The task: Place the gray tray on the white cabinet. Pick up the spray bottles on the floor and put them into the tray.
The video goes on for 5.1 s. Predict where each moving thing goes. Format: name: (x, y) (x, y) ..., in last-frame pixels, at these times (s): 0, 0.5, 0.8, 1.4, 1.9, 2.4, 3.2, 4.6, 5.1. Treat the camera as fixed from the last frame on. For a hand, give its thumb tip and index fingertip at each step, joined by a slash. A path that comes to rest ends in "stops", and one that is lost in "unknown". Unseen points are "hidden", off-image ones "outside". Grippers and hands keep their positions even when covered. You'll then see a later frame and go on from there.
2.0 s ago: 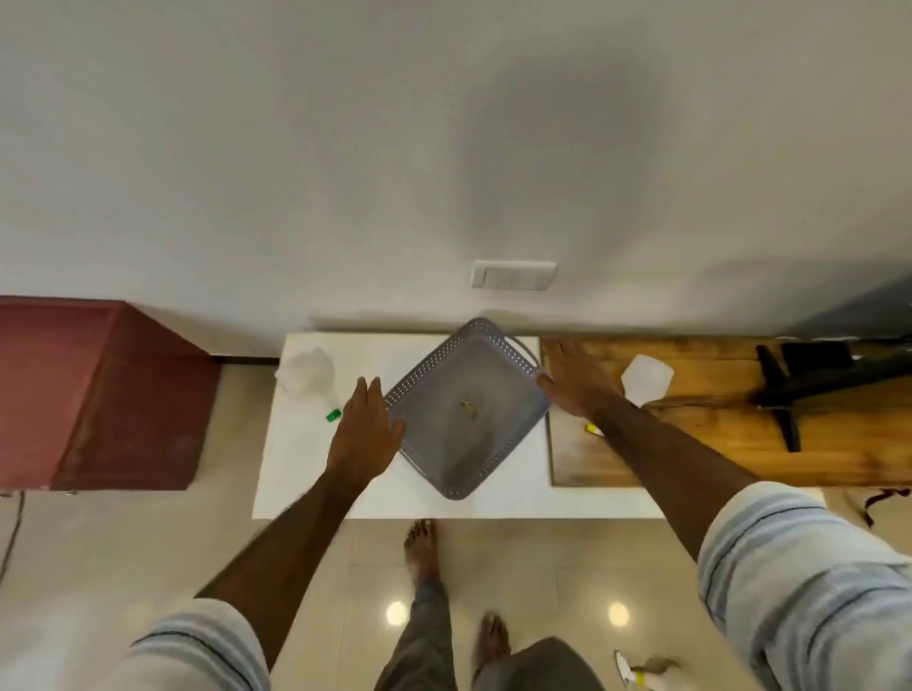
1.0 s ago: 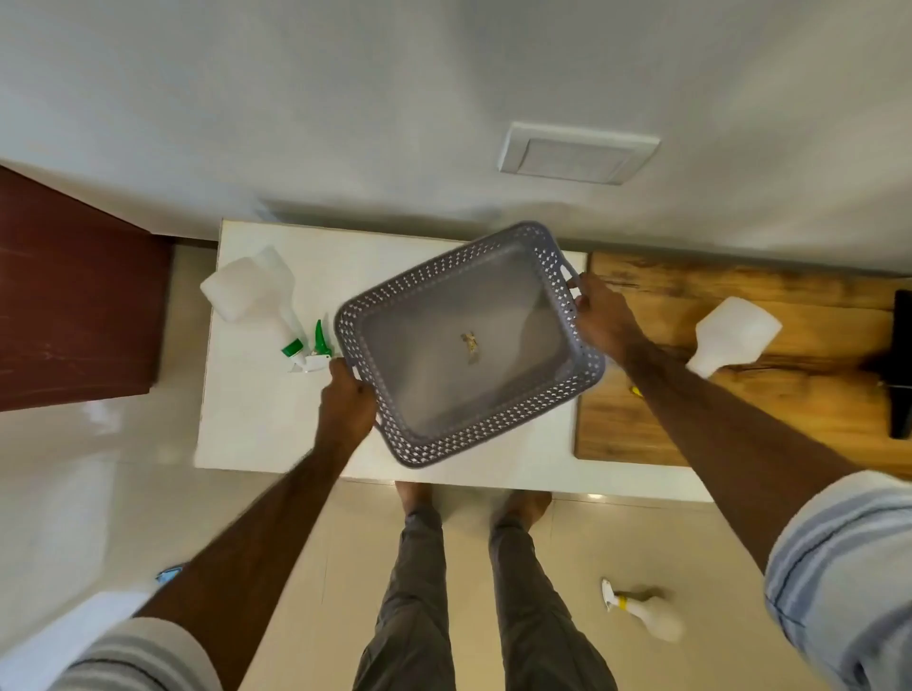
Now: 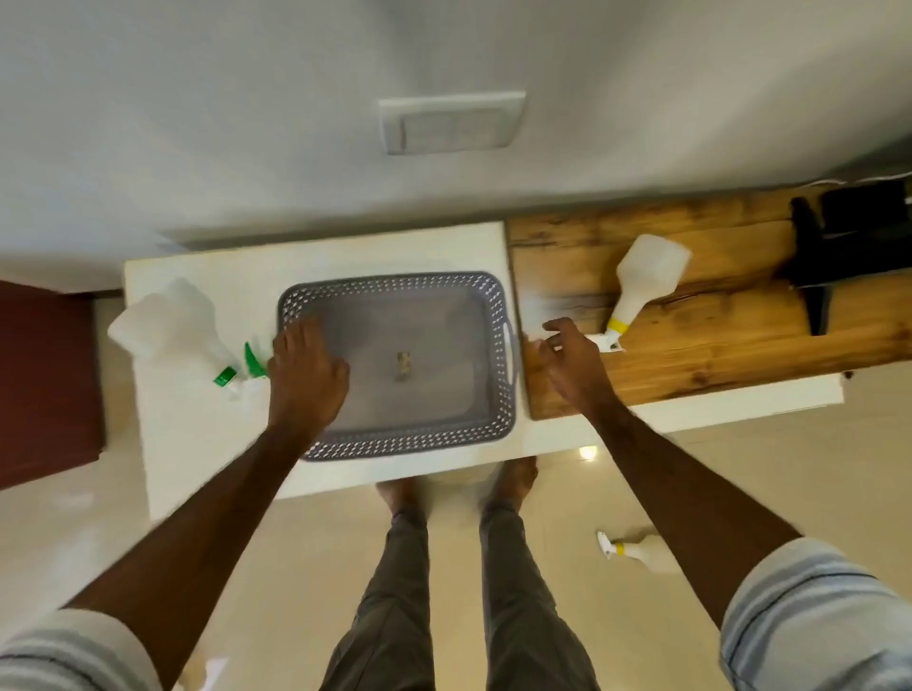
spray bottle with yellow nozzle and collar: (646, 278) (646, 278) (658, 275) (420, 308) (337, 316) stops
spray bottle with green trigger and collar: (167, 338) (167, 338) (167, 338) (167, 338) (167, 338) (167, 338) (167, 338) (410, 309) (411, 310)
left hand: (333, 364)/(316, 327) (536, 337)/(536, 323) (537, 336)/(538, 312) (350, 368)/(340, 331) (313, 370)/(302, 344) (295, 364)/(297, 355) (137, 381)/(181, 324) (309, 375)/(310, 358) (344, 426)/(357, 404)
right hand: (541, 341)/(546, 326) (647, 334)/(626, 309) (644, 310)/(621, 297) (425, 320)/(430, 284) (344, 335)/(331, 298) (347, 336)/(334, 296) (275, 397)/(253, 391) (394, 329)/(410, 285) (440, 383)/(464, 334)

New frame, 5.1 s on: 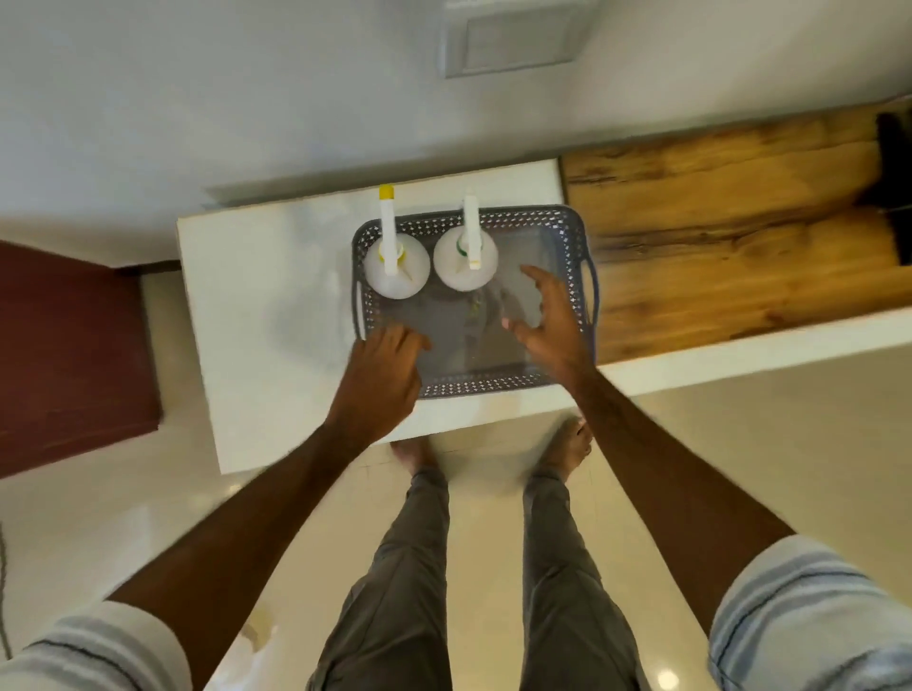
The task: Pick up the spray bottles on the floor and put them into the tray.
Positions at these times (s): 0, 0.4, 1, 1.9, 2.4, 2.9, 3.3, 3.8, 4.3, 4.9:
spray bottle with white head and yellow collar: (688, 508) (688, 508) (688, 508) (718, 553) (720, 469) (554, 295) (529, 254) stops
left hand: (408, 371)/(419, 349) (620, 460)/(642, 450) (699, 537)/(700, 528) (771, 556)/(772, 530) (777, 493)/(784, 464) (392, 374)/(359, 325) (387, 369)/(361, 310) (400, 376)/(398, 325) (645, 538)/(679, 489) outside
right hand: (502, 324)/(524, 274) (690, 532)/(706, 498) (745, 573)/(751, 538) (751, 581)/(759, 554) (743, 498)/(748, 459) (559, 320)/(575, 279) (529, 273)/(541, 239) (549, 291)/(573, 241) (681, 569)/(732, 545) outside

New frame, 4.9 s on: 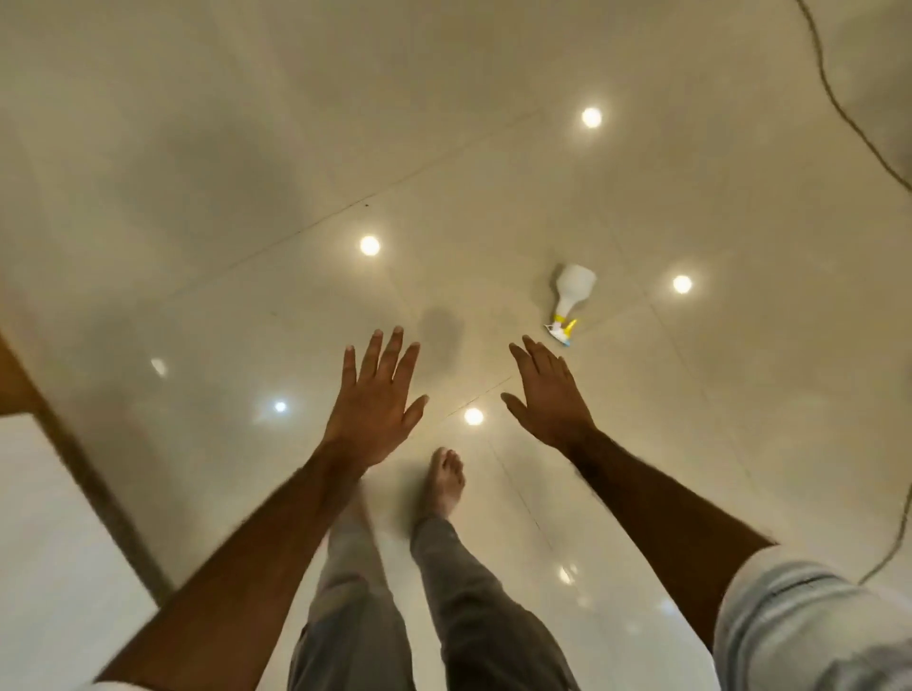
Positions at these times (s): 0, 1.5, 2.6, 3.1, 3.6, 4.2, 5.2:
spray bottle with yellow trigger and blue nozzle: (571, 292) (552, 254) outside outside outside outside outside
left hand: (423, 394)/(408, 350) (564, 230)/(553, 233) unknown
right hand: (507, 394)/(517, 346) (586, 275)/(582, 245) unknown

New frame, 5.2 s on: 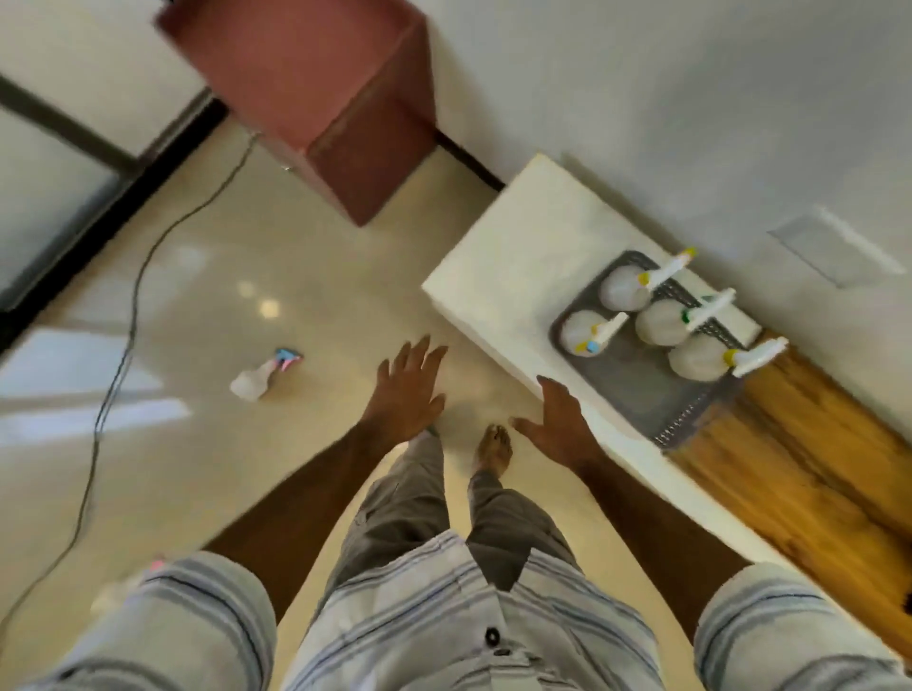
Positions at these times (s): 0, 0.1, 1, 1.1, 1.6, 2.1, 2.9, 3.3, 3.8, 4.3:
spray bottle with blue head and pink trigger: (258, 379) (258, 379) (258, 379) (258, 379) (258, 379) (229, 386) (336, 426) (614, 415) (641, 368) (624, 372)
left hand: (442, 396)/(440, 347) (401, 422)/(386, 373) (188, 452)/(156, 430) (204, 436)/(174, 418) (256, 400)/(230, 379) (226, 390)/(225, 390) (281, 445)/(313, 412) (530, 380)/(536, 361) (555, 335)/(579, 306) (549, 341)/(574, 307)
right hand: (509, 421)/(542, 379) (461, 429)/(481, 375) (210, 419)/(194, 383) (219, 408)/(208, 377) (272, 377)/(257, 358) (251, 370)/(255, 356) (325, 409)/(340, 384) (626, 434)/(637, 412) (651, 388)/(653, 363) (631, 388)/(634, 361)

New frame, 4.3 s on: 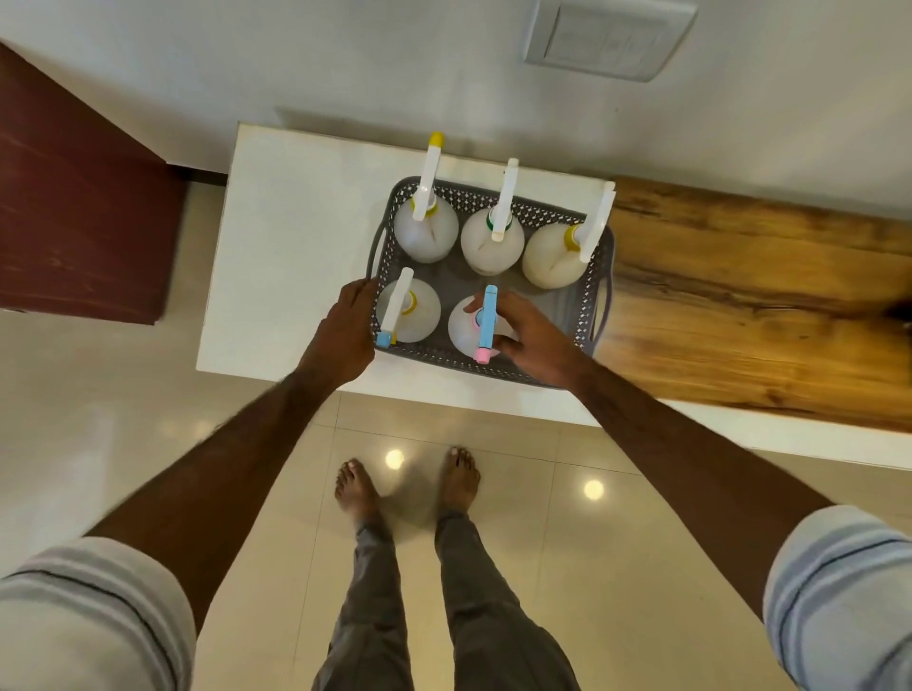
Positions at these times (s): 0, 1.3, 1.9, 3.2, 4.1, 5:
spray bottle with pink head and blue trigger: outside outside outside outside outside (611, 514)
left hand: (368, 346)/(374, 287) outside outside outside outside (398, 546)/(434, 525)
right hand: (490, 345)/(475, 311) outside outside outside unknown

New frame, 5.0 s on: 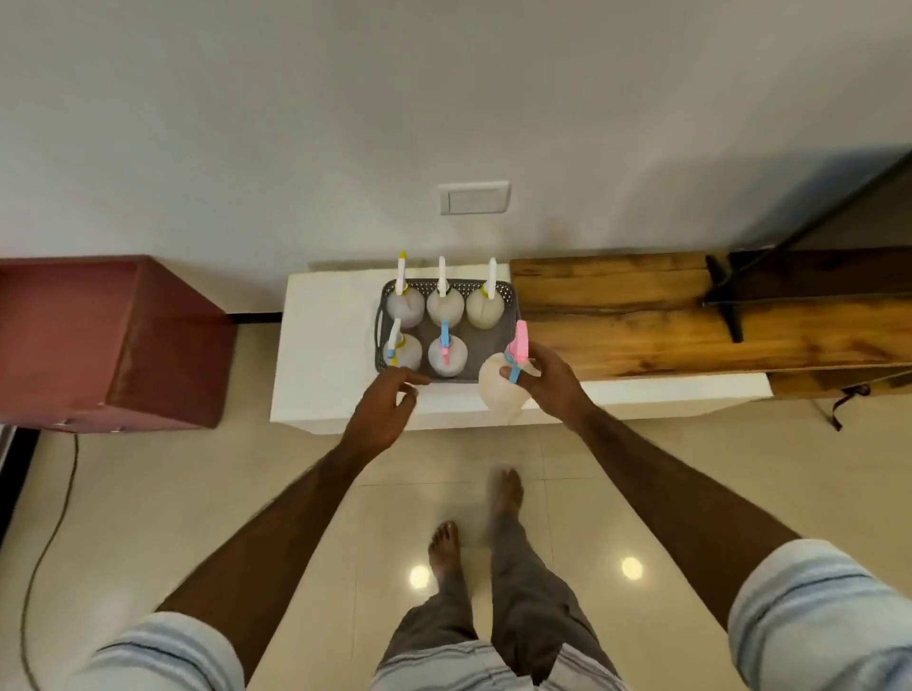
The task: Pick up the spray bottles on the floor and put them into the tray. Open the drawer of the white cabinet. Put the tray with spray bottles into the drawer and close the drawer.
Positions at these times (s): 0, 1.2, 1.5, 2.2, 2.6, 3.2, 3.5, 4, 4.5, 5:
spray bottle with pink head and blue trigger: (504, 380) (488, 350) stops
white cabinet drawer: (413, 426) (413, 426) (413, 426) (413, 426) (413, 426) (426, 422) (413, 489) stops
left hand: (409, 395)/(422, 386) (389, 362)/(382, 335) (380, 368)/(377, 342) (423, 418)/(450, 402) (423, 419)/(446, 402) (422, 421)/(446, 403) (422, 422)/(446, 402) (402, 525)/(421, 494) (396, 561)/(422, 518) (388, 444)/(400, 433)
right hand: (502, 373)/(505, 353) (488, 353)/(491, 332) (500, 355)/(506, 330) (455, 479)/(454, 481) (446, 451)/(434, 450) (444, 435)/(432, 427) (448, 469)/(468, 476) (441, 514)/(472, 494) (440, 555)/(474, 532) (467, 471)/(490, 452)

